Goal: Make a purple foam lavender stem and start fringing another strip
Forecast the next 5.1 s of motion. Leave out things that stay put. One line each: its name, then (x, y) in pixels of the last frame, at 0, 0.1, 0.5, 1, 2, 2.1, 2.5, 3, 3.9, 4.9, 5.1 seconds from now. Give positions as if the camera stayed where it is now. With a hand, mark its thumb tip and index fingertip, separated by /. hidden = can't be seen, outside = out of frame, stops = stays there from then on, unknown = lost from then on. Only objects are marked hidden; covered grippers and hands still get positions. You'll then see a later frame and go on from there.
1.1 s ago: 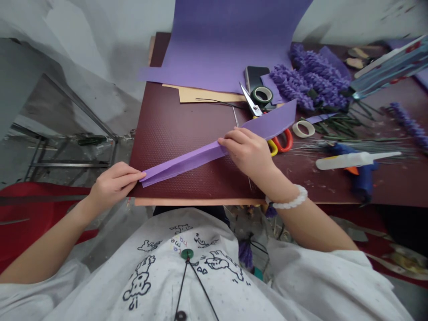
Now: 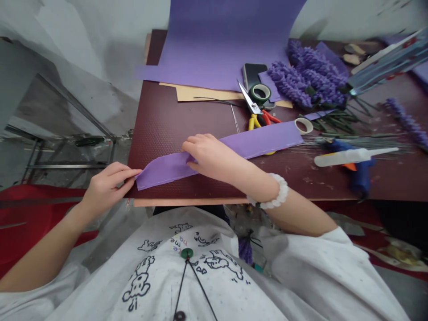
long purple foam strip: (229, 145) (219, 143) (213, 139) (212, 141) (210, 145) (210, 144) (212, 143) (205, 145) (213, 140) (217, 142) (210, 146)
left hand: (134, 178)/(143, 174) (133, 179)/(139, 173) (133, 184)/(141, 182) (128, 187)/(144, 187) (142, 193)/(156, 181) (148, 195)/(157, 181) (176, 195)/(163, 176) (182, 190)/(170, 172) (202, 174)/(189, 155) (180, 169)/(185, 162) (172, 172)/(177, 164)
right hand: (191, 158)/(185, 158) (189, 154)/(182, 157) (187, 155)/(183, 163) (194, 160)/(185, 167) (170, 169)/(179, 161) (170, 169)/(180, 161) (184, 163)/(186, 169) (202, 162)/(189, 160) (210, 160)/(192, 154) (235, 132)/(220, 138) (229, 134)/(218, 141)

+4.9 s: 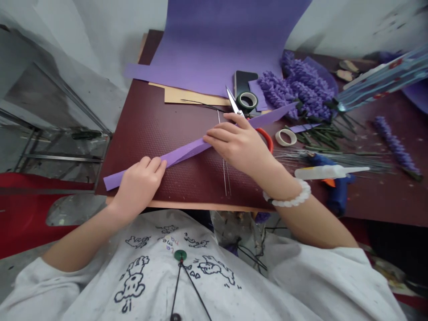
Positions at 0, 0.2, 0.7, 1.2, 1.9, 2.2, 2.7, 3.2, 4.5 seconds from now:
long purple foam strip: (195, 147) (188, 151) (178, 156) (177, 156) (177, 155) (177, 155) (176, 156) (176, 156) (187, 153)
left hand: (157, 171)/(164, 164) (149, 173)/(156, 166) (128, 177)/(144, 168) (153, 181)/(156, 163) (161, 191)/(154, 167) (159, 190)/(152, 168) (160, 190)/(153, 167) (166, 182)/(161, 158) (177, 163)/(182, 153)
right hand: (212, 139)/(199, 144) (206, 141)/(197, 147) (191, 155)/(186, 158) (194, 158)/(186, 156) (178, 183)/(172, 159) (178, 182)/(173, 159) (185, 176)/(178, 159) (204, 167)/(197, 152) (219, 153)/(208, 148)

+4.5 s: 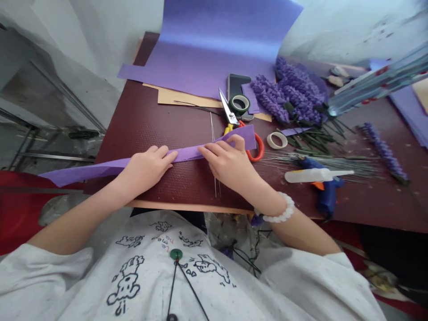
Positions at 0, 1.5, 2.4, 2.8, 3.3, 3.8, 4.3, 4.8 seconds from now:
long purple foam strip: (179, 155) (174, 154) (153, 155) (140, 154) (143, 153) stops
left hand: (169, 165)/(174, 155) (171, 167)/(181, 157) (156, 165)/(173, 159) (178, 169)/(187, 157) (183, 173)/(190, 159) (197, 178)/(199, 160) (211, 181)/(210, 157) (208, 172)/(209, 159)
right hand: (210, 156)/(200, 150) (210, 166)/(196, 156) (223, 173)/(209, 165) (222, 176)/(208, 163) (222, 179)/(210, 166) (231, 180)/(220, 164) (245, 177)/(230, 164) (257, 170)/(243, 164)

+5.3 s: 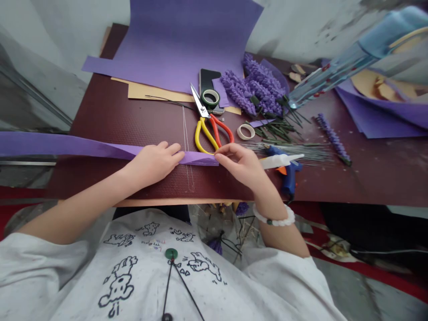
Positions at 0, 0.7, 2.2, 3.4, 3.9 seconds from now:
long purple foam strip: (112, 151) (113, 153) (114, 153) (116, 153) (127, 157)
left hand: (177, 162)/(179, 157) (169, 169)/(171, 164) (186, 187)/(186, 169) (191, 194)/(192, 168) (191, 201)/(190, 170)
right hand: (216, 155)/(216, 157) (211, 166)/(202, 160) (220, 175)/(201, 172) (218, 180)/(201, 163) (203, 182)/(195, 173)

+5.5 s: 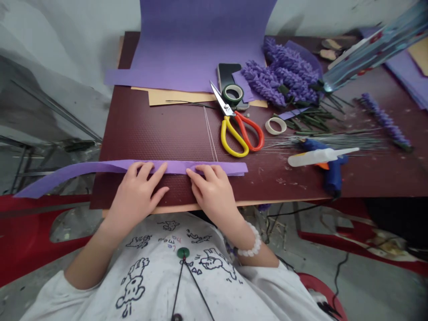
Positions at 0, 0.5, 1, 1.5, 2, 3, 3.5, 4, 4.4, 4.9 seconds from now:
long purple foam strip: (126, 166) (127, 166) (127, 167) (125, 166) (131, 165) (132, 164) (131, 164) (124, 165) (130, 165) (134, 166)
left hand: (165, 186)/(166, 165) (173, 192)/(172, 169) (170, 191)/(167, 167) (172, 192)/(168, 168) (176, 189)/(174, 167) (179, 189)/(178, 167) (178, 189)/(175, 167) (175, 193)/(171, 169) (164, 184)/(149, 161) (128, 180)/(131, 169)
right hand: (194, 180)/(186, 170) (194, 183)/(183, 170) (193, 186)/(179, 172) (224, 185)/(209, 173) (243, 183)/(225, 175) (250, 183)/(232, 168) (243, 174)/(233, 159) (232, 167)/(228, 164) (233, 166)/(231, 168) (233, 166)/(230, 169)

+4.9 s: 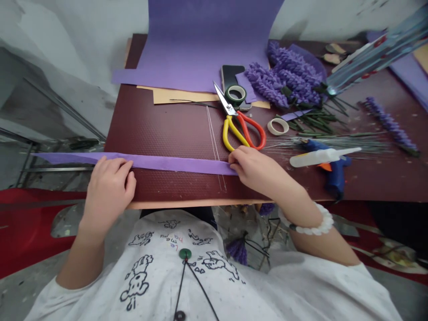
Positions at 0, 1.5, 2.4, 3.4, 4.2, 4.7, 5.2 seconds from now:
long purple foam strip: (137, 160) (177, 170) (180, 172) (187, 172) stops
left hand: (131, 173)/(134, 164) (137, 183)/(135, 166) (139, 193)/(135, 171) (102, 170)/(97, 172) (91, 168)/(85, 175) (81, 167)/(92, 177) unknown
right hand: (234, 165)/(231, 167) (159, 191)/(160, 171) (147, 195)/(151, 174) (151, 192)/(150, 174) stops

